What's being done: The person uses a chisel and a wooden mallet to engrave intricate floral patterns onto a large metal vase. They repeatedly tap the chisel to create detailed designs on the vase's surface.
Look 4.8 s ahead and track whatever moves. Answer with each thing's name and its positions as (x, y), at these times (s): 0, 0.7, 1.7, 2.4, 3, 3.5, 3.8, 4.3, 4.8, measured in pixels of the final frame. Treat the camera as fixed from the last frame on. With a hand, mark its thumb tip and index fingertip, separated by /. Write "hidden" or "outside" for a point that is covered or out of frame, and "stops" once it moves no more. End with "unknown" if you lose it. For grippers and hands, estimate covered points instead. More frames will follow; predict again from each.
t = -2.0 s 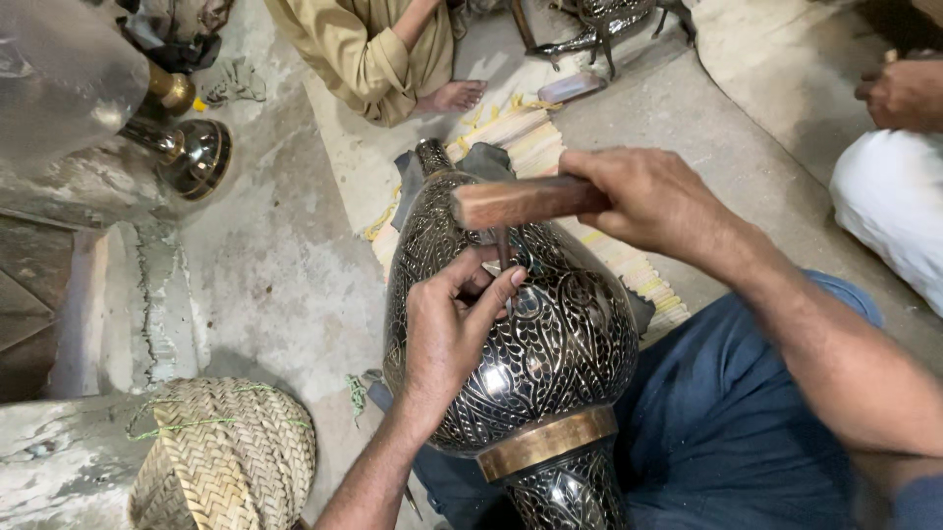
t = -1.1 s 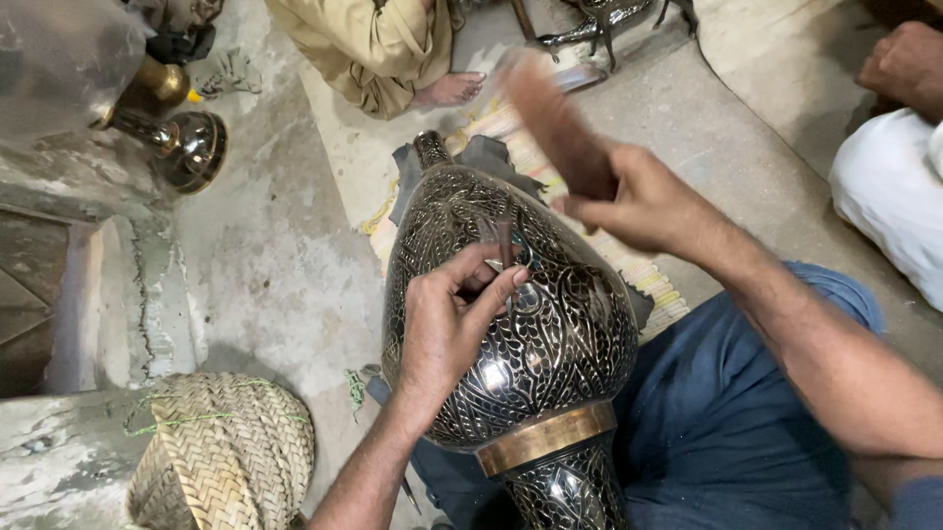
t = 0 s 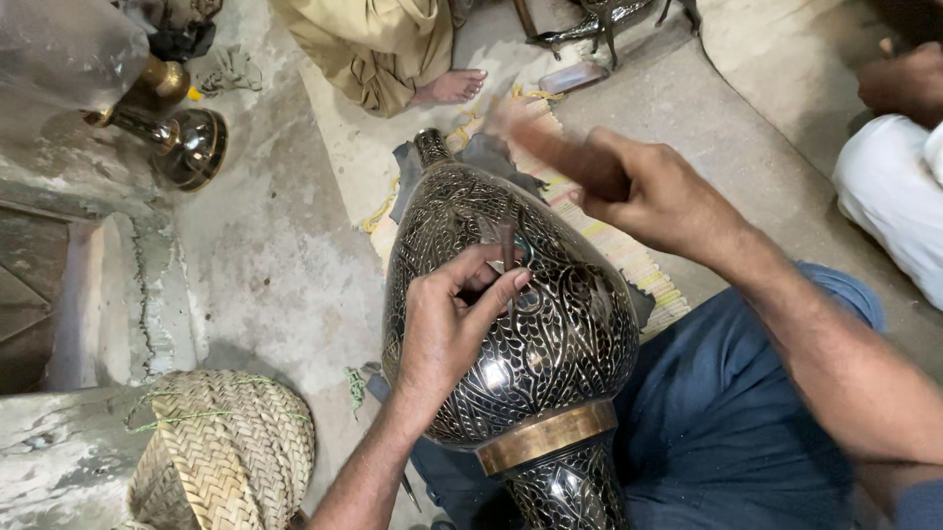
wooden mallet: (572, 158) (574, 159) (564, 205) (572, 210) (580, 218) (658, 156) (699, 146) (645, 177) (574, 256)
small metal chisel: (508, 258) (509, 258) (509, 256) (501, 266) (509, 294) (506, 292) (502, 291) (511, 292) (508, 301)
left hand: (521, 278)/(516, 255) (518, 281)/(513, 254) (518, 278)/(512, 250) (512, 286)/(515, 248) (514, 329)/(512, 299) stops
right hand: (585, 202)/(600, 189) (594, 208)/(616, 187) (604, 225)/(595, 193) (608, 236)/(597, 187) (644, 221)/(628, 199) (609, 226)/(620, 228) (623, 207)/(636, 210) (607, 238)/(616, 217) (617, 269)/(609, 229)

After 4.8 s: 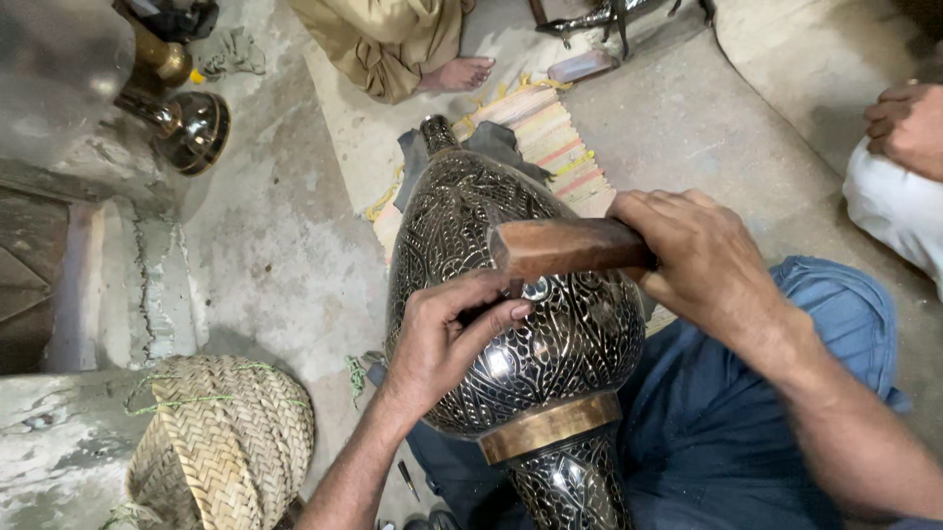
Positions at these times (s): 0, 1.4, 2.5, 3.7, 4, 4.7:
wooden mallet: (582, 246) (605, 232) (595, 219) (623, 147) (576, 220) (594, 226)
small metal chisel: (514, 290) (513, 270) (515, 271) (510, 261) stops
left hand: (524, 313)/(520, 283) (522, 300)/(525, 270) (524, 298)/(528, 263) (518, 290)/(519, 262) (516, 289)/(513, 262) (514, 291)/(522, 258)
right hand: (626, 260)/(619, 219) (635, 242)/(622, 216) (620, 242)/(625, 216) (597, 217)/(605, 192) (615, 233)/(607, 189) (624, 233)/(626, 205)

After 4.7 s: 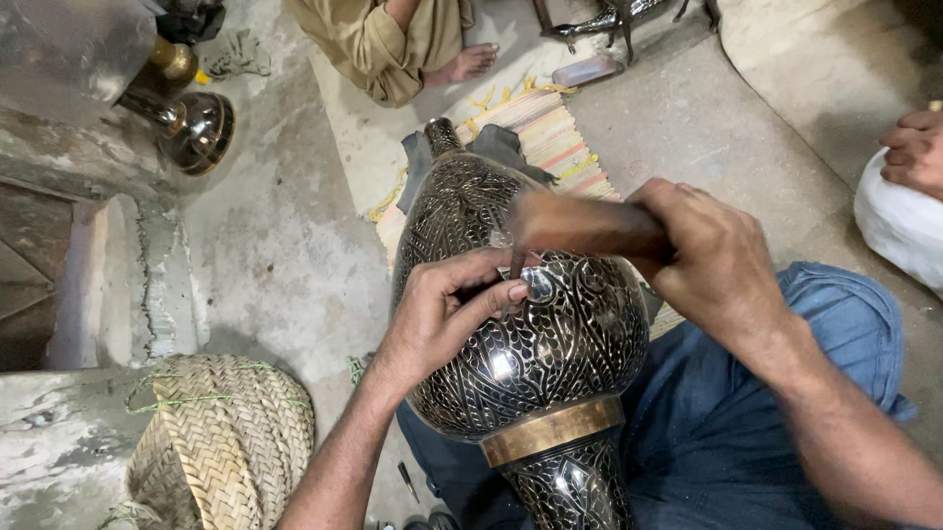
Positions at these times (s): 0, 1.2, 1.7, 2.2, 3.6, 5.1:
wooden mallet: (601, 228) (589, 236) (585, 218) (622, 118) (566, 210) (592, 184)
small metal chisel: (516, 266) (519, 277) (498, 258) (501, 256) stops
left hand: (520, 292)/(528, 259) (521, 301)/(526, 262) (508, 277)/(515, 247) (509, 278)/(511, 251) (509, 276)/(513, 247) (509, 280)/(513, 240)
right hand: (631, 236)/(634, 208) (632, 243)/(635, 216) (634, 238)/(634, 210) (594, 193)/(610, 172) (605, 227)/(607, 200) (610, 228)/(616, 203)

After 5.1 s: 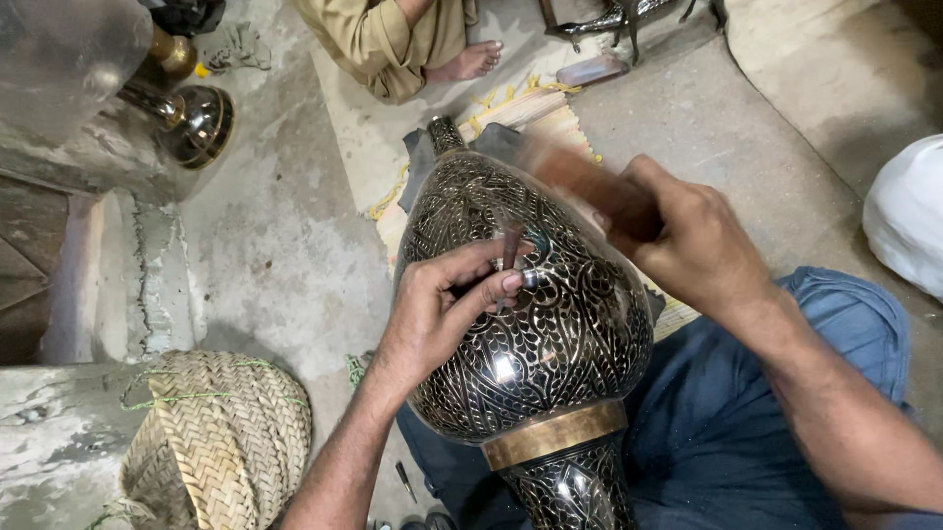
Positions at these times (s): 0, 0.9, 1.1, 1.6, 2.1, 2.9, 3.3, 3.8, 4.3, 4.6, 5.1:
wooden mallet: (597, 187) (585, 210) (588, 212) (609, 291) (602, 355) (601, 344) (610, 349) (615, 353) (608, 345) (562, 383) (618, 344)
small metal chisel: (510, 255) (508, 258) (509, 263) (483, 393) (485, 412) hidden hidden hidden hidden hidden hidden
left hand: (513, 281)/(517, 241) (514, 286)/(523, 247) (511, 287)/(516, 246) (500, 406)/(477, 379) (501, 408)/(485, 398) (500, 393)/(482, 384) (501, 393)/(485, 379) (500, 392)/(488, 379) (507, 394)/(494, 384) (506, 396)/(487, 376) (506, 392)/(492, 386)
right hand: (614, 231)/(621, 205) (625, 244)/(619, 207) (628, 249)/(624, 210) (657, 321)/(657, 292) (623, 372)/(588, 313) (608, 323)/(587, 316) (615, 328)/(597, 314) (613, 338)/(602, 317) (618, 327)/(596, 318) (605, 362)/(600, 335) (626, 328)/(617, 324)

